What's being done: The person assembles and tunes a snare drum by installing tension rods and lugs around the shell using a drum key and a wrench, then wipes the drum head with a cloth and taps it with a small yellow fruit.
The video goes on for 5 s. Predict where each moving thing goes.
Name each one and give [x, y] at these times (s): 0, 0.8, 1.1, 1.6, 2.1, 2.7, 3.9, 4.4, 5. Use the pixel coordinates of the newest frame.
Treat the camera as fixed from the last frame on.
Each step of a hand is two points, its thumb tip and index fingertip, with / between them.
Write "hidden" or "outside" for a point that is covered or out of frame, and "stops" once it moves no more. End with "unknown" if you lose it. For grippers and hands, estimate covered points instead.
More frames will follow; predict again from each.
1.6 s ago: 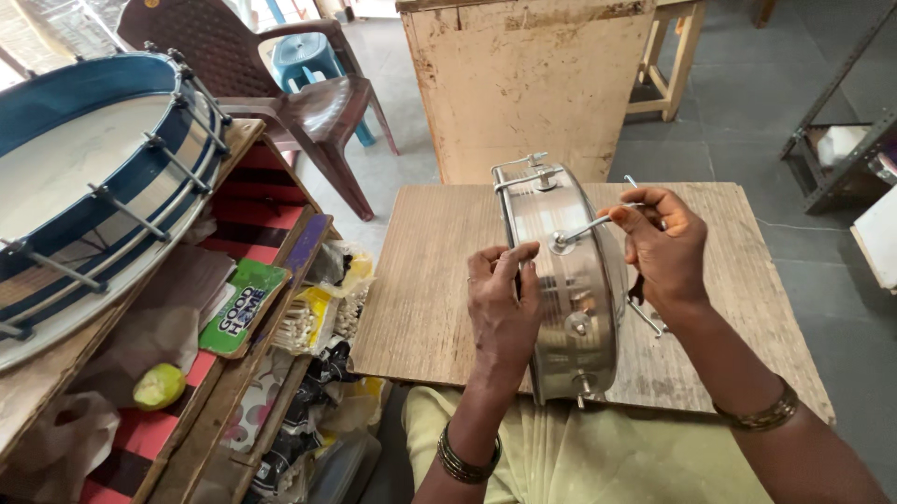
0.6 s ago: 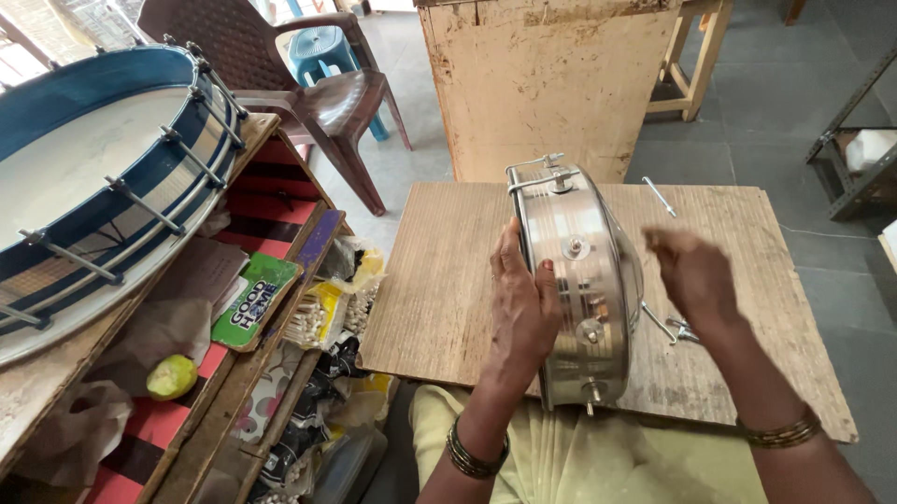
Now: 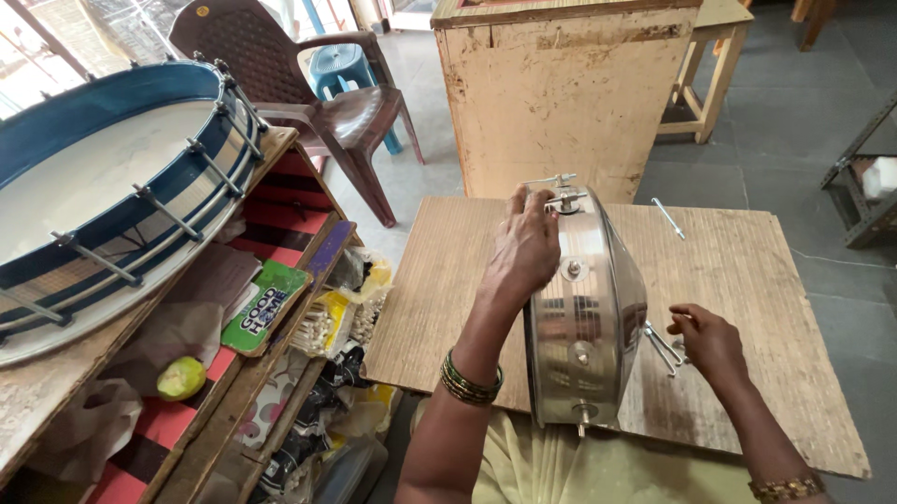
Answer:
small steel snare drum: [583, 305] [559, 343] [561, 319] [562, 297] [561, 305] [562, 301] [566, 321] [559, 318] [565, 322]
metal wrench: hidden hidden hidden [645, 282] [575, 250] [560, 238] [627, 261] [608, 216] [606, 216]
steel tension rod: [561, 199] [515, 302] [534, 298] [554, 277] [548, 275] [543, 272] [555, 277] [548, 278] [556, 274]
left hand: [552, 212]/[547, 191] [516, 299]/[509, 291] [533, 299]/[527, 295] [554, 284]/[545, 279] [559, 284]/[548, 274] [555, 284]/[548, 273] [565, 276]/[554, 269] [564, 277]/[554, 263] [573, 279]/[566, 265]
right hand: [678, 318]/[673, 312] [588, 407]/[570, 411] [610, 367]/[598, 360] [693, 195]/[677, 181] [578, 161]/[561, 161] [547, 203]/[551, 192] [635, 253]/[655, 249] [605, 184]/[603, 170] [580, 267]/[587, 258]

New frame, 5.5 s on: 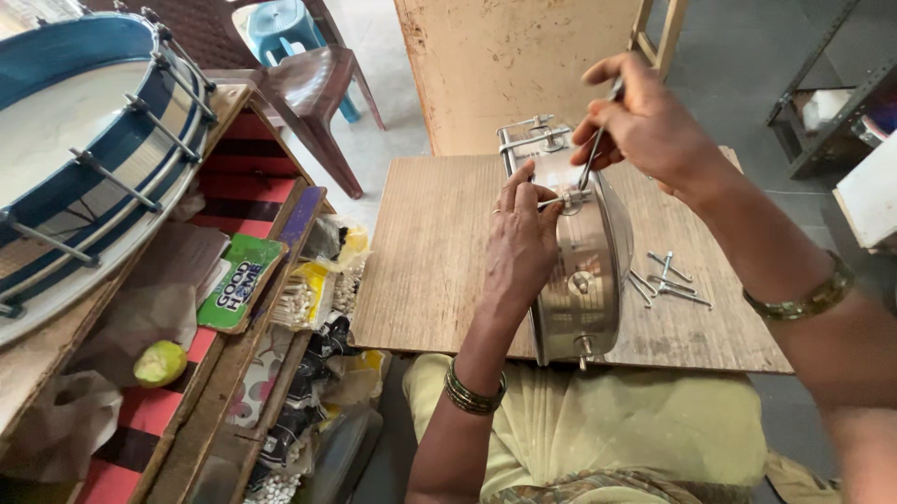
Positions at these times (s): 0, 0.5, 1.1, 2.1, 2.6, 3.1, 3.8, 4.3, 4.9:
metal wrench: [598, 136] [576, 148] [600, 234] [580, 145] [579, 227] [578, 144] [619, 238] [573, 142] [574, 153]
right hand: [598, 103]/[590, 81] [564, 117]/[554, 107] [589, 256]/[598, 253] [572, 102]/[560, 102] [570, 237]/[573, 235] [569, 111]/[557, 103] [601, 250]/[609, 249] [559, 101]/[550, 92] [565, 134]/[564, 115]

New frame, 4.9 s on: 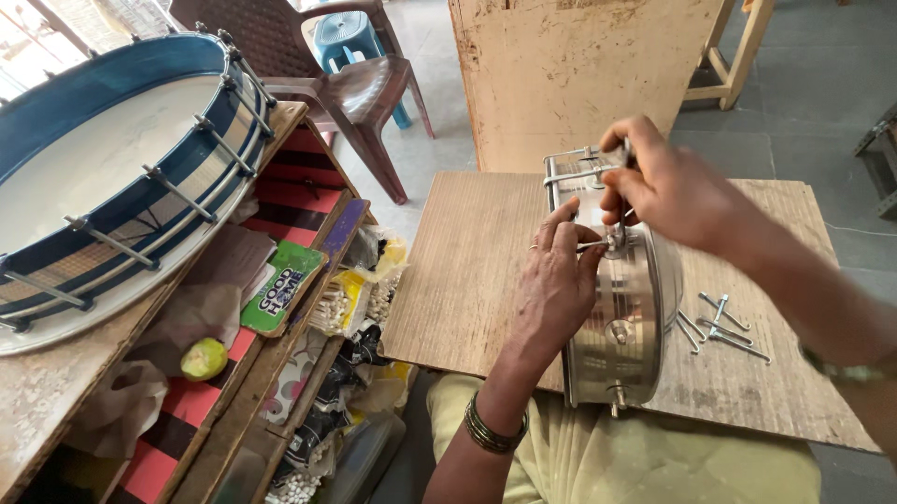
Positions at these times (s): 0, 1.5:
metal wrench: [622, 193] [623, 239]
right hand: [614, 174]/[613, 153] [629, 243]/[634, 227]

